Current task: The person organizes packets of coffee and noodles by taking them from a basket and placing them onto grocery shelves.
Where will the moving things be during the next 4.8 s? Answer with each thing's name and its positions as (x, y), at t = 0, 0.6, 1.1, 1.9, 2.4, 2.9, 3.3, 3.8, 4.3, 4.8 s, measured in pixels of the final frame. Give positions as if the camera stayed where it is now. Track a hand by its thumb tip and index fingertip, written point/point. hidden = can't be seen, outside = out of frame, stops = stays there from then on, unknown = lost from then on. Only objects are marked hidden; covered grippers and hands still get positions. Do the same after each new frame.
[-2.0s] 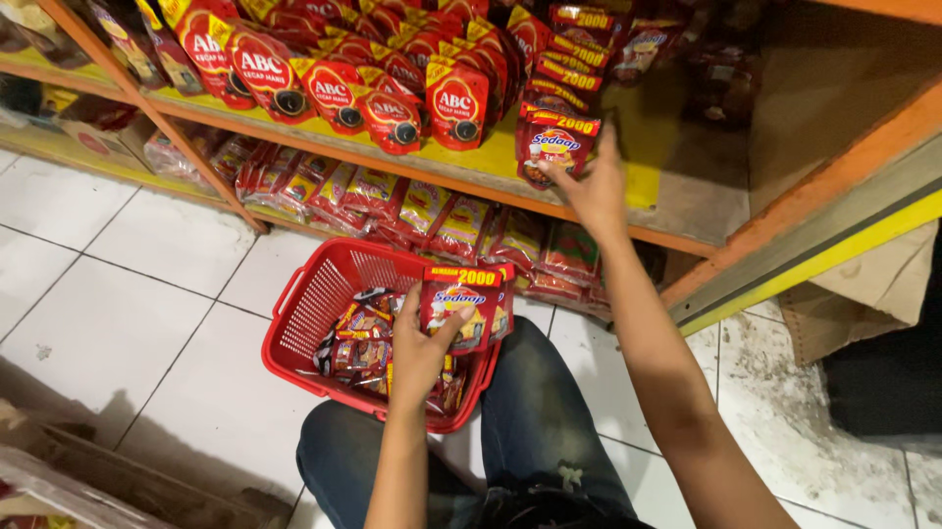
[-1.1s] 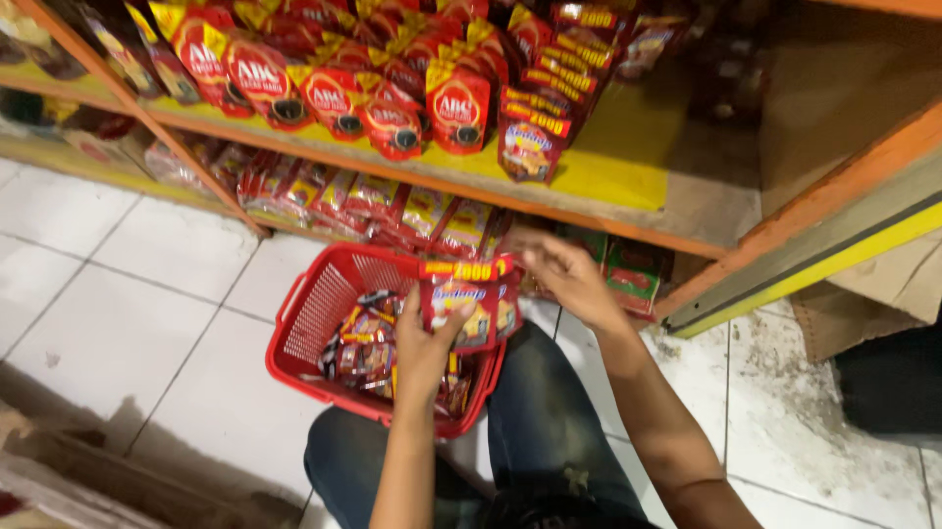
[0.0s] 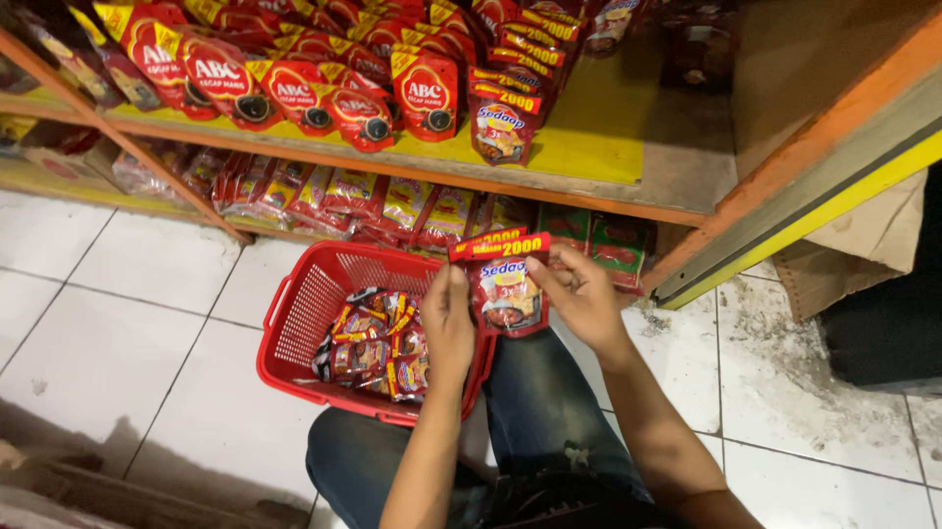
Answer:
red Sedaap pouch: (508, 285) (630, 164) (602, 113) (630, 41) (630, 41) (630, 41) (630, 41) hidden hidden hidden
red Sedaap pouch: (480, 250) (491, 272) (490, 276) (484, 277) (608, 147) (598, 102) (607, 79) (600, 72) stops
left hand: (461, 266)/(471, 280) (462, 265)/(482, 276) (463, 267)/(481, 285) (452, 275)/(474, 278) (486, 254)/(504, 236) (472, 276)/(494, 266) (471, 279)/(492, 270) (395, 323)/(392, 315) (358, 355)/(354, 348) (358, 356)/(355, 348)
right hand: (533, 266)/(526, 257) (637, 163)/(639, 155) (578, 161)/(649, 116) (564, 161)/(612, 114) (621, 155)/(619, 146) (568, 132)/(613, 112) (580, 113)/(626, 87) (498, 237)/(514, 210) (421, 350)/(420, 333) (415, 345)/(417, 332)

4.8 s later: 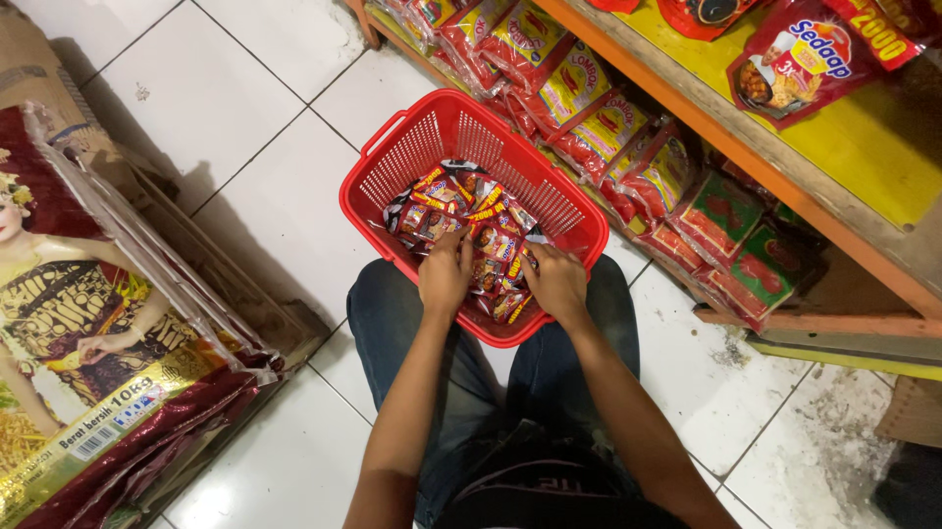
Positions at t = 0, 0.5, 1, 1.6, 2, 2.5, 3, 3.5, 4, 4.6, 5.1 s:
red Sedaap pouch: hidden hidden hidden hidden hidden (494, 257) (577, 282) (801, 322) outside outside outside
red Sedaap pouch: hidden hidden hidden hidden hidden hidden (528, 282) (616, 262) (712, 235) (711, 221) (702, 223)
left hand: (468, 238)/(467, 227) (452, 233)/(457, 219) (448, 235)/(456, 217) (475, 244)/(466, 225) (459, 230)/(452, 221) (452, 228)/(450, 222) (528, 263)/(531, 262) (628, 275)/(627, 272) (702, 236)/(700, 236) (698, 218)/(703, 217) (691, 222)/(697, 219)
right hand: (521, 256)/(527, 243) (498, 240)/(508, 214) (495, 272)/(492, 239) (478, 237)/(472, 219) (533, 261)/(534, 237) (515, 243)/(516, 236) (577, 266)/(577, 252) (705, 261)/(740, 229) (869, 263)/(868, 261) (864, 126)/(935, 125) (903, 75)/outside

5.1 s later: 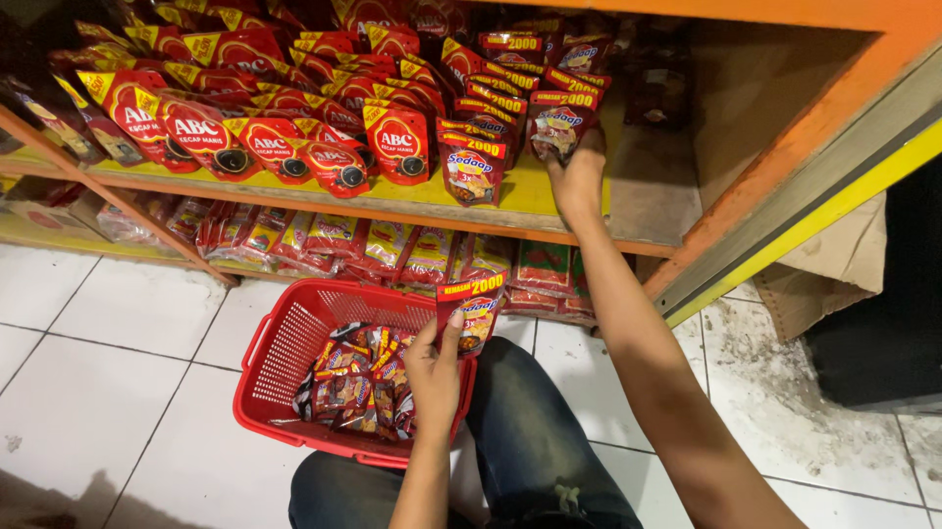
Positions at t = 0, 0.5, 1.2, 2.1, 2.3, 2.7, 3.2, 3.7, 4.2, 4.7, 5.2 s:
red Sedaap pouch: (469, 313) (487, 297) (556, 138) hidden hidden hidden hidden hidden hidden (571, 139) (571, 139)
red Sedaap pouch: hidden hidden hidden hidden hidden hidden hidden hidden hidden (455, 352) (494, 365)
red Sedaap pouch: hidden hidden hidden hidden hidden hidden hidden hidden (409, 380) (438, 357) (462, 367)
red Sedaap pouch: hidden hidden hidden hidden hidden hidden (355, 399) (358, 396) (361, 399) (379, 384) (425, 356)
left hand: (458, 319)/(468, 311) (469, 302)/(470, 280) (472, 320)/(470, 296) (347, 417)/(345, 398) (341, 423)/(332, 394) (351, 407)/(318, 396) (354, 409)/(345, 414) (356, 409)/(342, 414) (355, 408)/(340, 411) (377, 399)/(383, 392) (438, 379)/(438, 384)
right hand: (545, 151)/(573, 130) (505, 300)/(501, 288) (544, 165)/(571, 158) (411, 360)/(403, 348) (388, 381)/(360, 369) (396, 374)/(399, 369) (401, 357)/(398, 355) (409, 373)/(414, 354) (402, 359)/(405, 355) (464, 354)/(458, 344) (494, 363)/(489, 352)

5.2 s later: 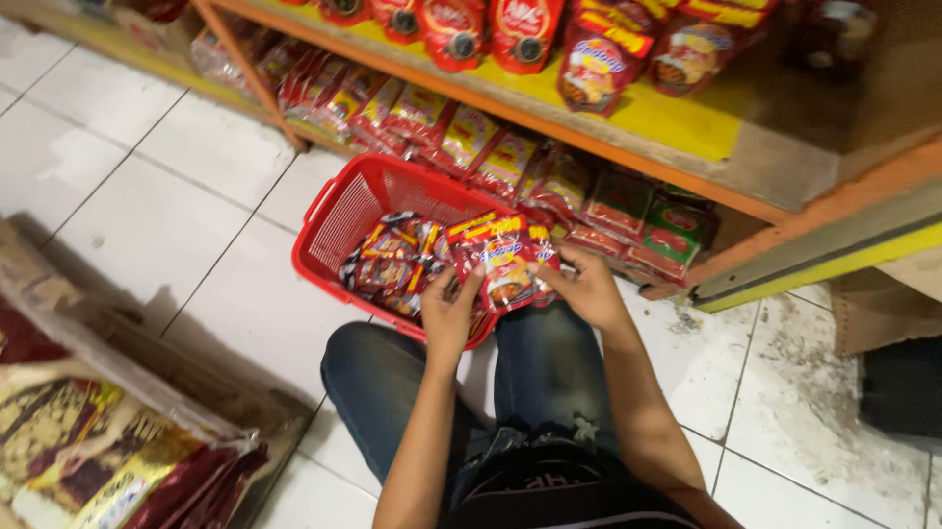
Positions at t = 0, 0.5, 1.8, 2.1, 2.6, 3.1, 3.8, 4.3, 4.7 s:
red Sedaap pouch: (542, 262) (650, 185) (696, 50) (692, 50) (692, 50) (692, 50) hidden hidden hidden
red Sedaap pouch: (503, 266) (532, 260) (533, 270) (533, 269) (542, 270) (685, 88) (690, 51) (688, 61) (688, 61)
red Sedaap pouch: (471, 247) (497, 232) (500, 248) (498, 244) (508, 247) (520, 262) (539, 287) (534, 286) (545, 263)
left hand: (478, 270)/(477, 276) (498, 258)/(500, 252) (498, 270)/(499, 264) (498, 271)/(499, 261) (508, 269)/(511, 264) (506, 271)/(510, 266) (526, 295)/(525, 300) (521, 291)/(523, 293) (529, 269)/(532, 259)
right hand: (536, 269)/(533, 259) (666, 184)/(666, 195) (672, 79)/(706, 68) (670, 108)/(721, 85) (574, 258)/(565, 264) (729, 84)/(719, 84) (664, 72)/(709, 67) (660, 138)/(712, 117) (573, 257)/(567, 271)

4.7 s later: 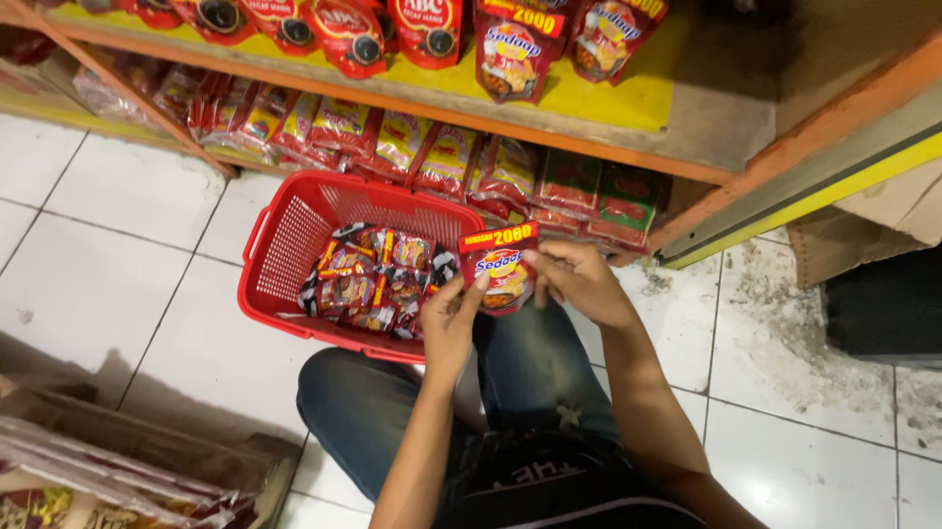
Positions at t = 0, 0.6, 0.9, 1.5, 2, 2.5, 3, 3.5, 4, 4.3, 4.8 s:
red Sedaap pouch: (499, 269) (589, 39) (590, 48) (582, 63) stops
left hand: (483, 279)/(485, 266) (460, 298)/(473, 281) (443, 309)/(454, 296) (381, 324)/(378, 304) (379, 322)/(379, 307) (381, 324)/(382, 312) (386, 329)/(387, 318) (387, 324)/(373, 303) (345, 304)/(333, 278) (347, 298)/(333, 280) (354, 285)/(345, 278)
right hand: (526, 258)/(523, 271) (570, 72)/(612, 54) (578, 86)/(641, 44) (425, 289)/(423, 278) (423, 289)/(421, 283) (425, 288)/(423, 283) (432, 284)/(429, 276) (433, 285)/(429, 275) (413, 297)/(401, 286) (421, 298)/(411, 294) (444, 294)/(436, 291)

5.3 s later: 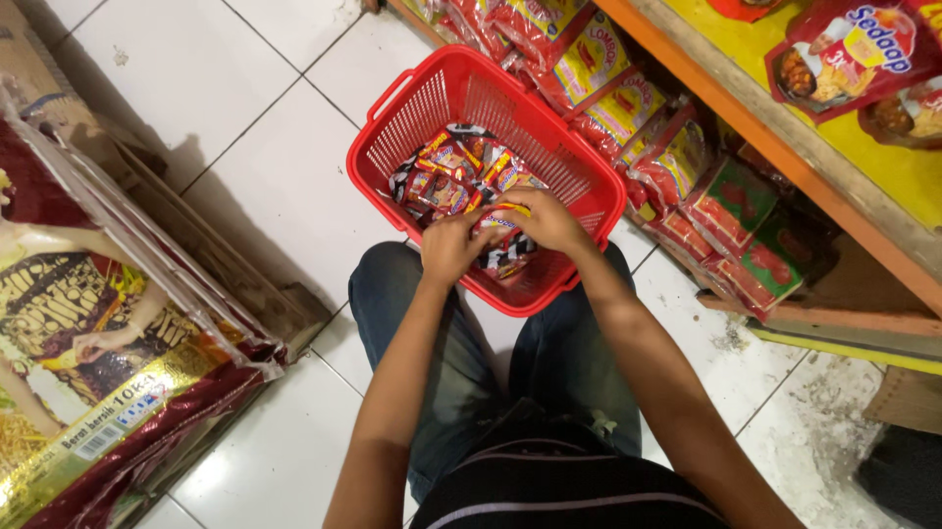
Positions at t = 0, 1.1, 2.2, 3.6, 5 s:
red Sedaap pouch: (502, 228) (533, 189) (768, 273) outside outside
red Sedaap pouch: hidden (472, 202) (699, 252) (641, 239) outside
left hand: (503, 232)/(483, 212) (459, 203)/(454, 201) (700, 249)/(699, 236) (629, 232)/(633, 227) (835, 170)/(886, 104)
right hand: (498, 216)/(497, 207) (536, 196)/(544, 180) (809, 270)/(787, 253) (882, 88)/outside outside

